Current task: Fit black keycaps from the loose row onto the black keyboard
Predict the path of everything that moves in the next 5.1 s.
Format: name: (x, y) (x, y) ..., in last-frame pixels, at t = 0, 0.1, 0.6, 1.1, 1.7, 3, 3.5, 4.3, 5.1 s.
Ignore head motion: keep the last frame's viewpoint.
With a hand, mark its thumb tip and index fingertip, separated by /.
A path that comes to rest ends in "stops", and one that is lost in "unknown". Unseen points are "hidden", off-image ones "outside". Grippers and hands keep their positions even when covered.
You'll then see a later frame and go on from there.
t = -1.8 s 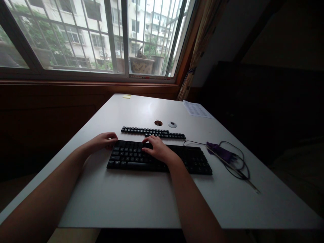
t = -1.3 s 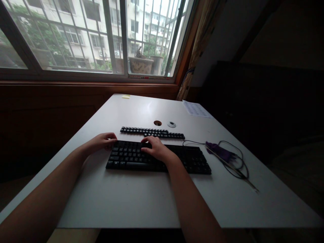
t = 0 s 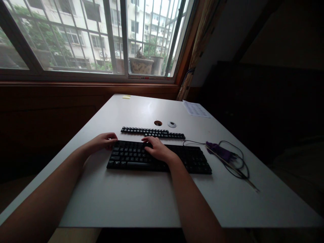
black keycap: (146, 135) (146, 135) (146, 135) (146, 135) (146, 135) (141, 137) (141, 139) (143, 142) (147, 146)
right hand: (145, 149)/(141, 141) (144, 149)/(141, 141) (145, 149)/(141, 141) (144, 150)/(141, 141) (149, 140)/(145, 130) (141, 143)/(138, 139) (141, 143)/(138, 140) (144, 142)/(140, 141) (149, 150)/(145, 150)

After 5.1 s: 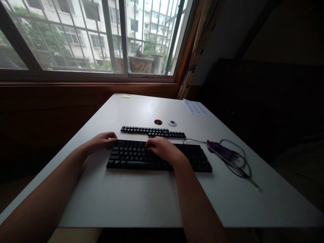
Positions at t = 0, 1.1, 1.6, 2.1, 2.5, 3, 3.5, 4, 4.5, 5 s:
right hand: (149, 149)/(145, 149) (148, 150)/(144, 151) (149, 151)/(144, 149) (148, 150)/(145, 150) (148, 150)/(145, 150) (147, 150)/(145, 150) (147, 148)/(145, 143) (147, 149)/(147, 141) stops

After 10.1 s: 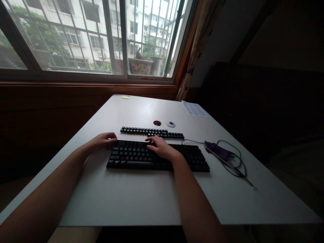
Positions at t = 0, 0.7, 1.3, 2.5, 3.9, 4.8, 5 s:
black keycap: (149, 135) (149, 134) (146, 137) (145, 138) (151, 150) (150, 147) (151, 145)
right hand: (148, 147)/(145, 142) (152, 141)/(147, 131) (151, 141)/(143, 136) (145, 140)/(144, 140) (152, 150)/(148, 150) (152, 150)/(147, 146) (154, 147)/(150, 142)

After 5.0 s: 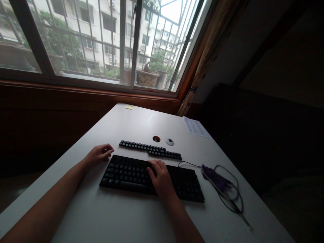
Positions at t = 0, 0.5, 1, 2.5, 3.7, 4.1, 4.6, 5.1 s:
right hand: (150, 168)/(147, 162) (147, 168)/(148, 159) (147, 168)/(145, 160) (150, 169)/(148, 157) (150, 168)/(150, 157) (153, 167)/(150, 159) (160, 160)/(156, 157) (155, 157)/(149, 151)

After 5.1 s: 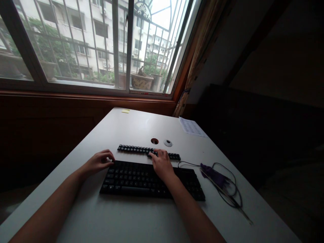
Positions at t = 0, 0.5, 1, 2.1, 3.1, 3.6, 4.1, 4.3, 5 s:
black keycap: (149, 155) (145, 158) (145, 157) (151, 174) (153, 169) stops
right hand: (154, 159)/(148, 154) (151, 160)/(145, 156) (146, 159)/(144, 156) (153, 174)/(150, 173) (153, 173)/(153, 163) stops

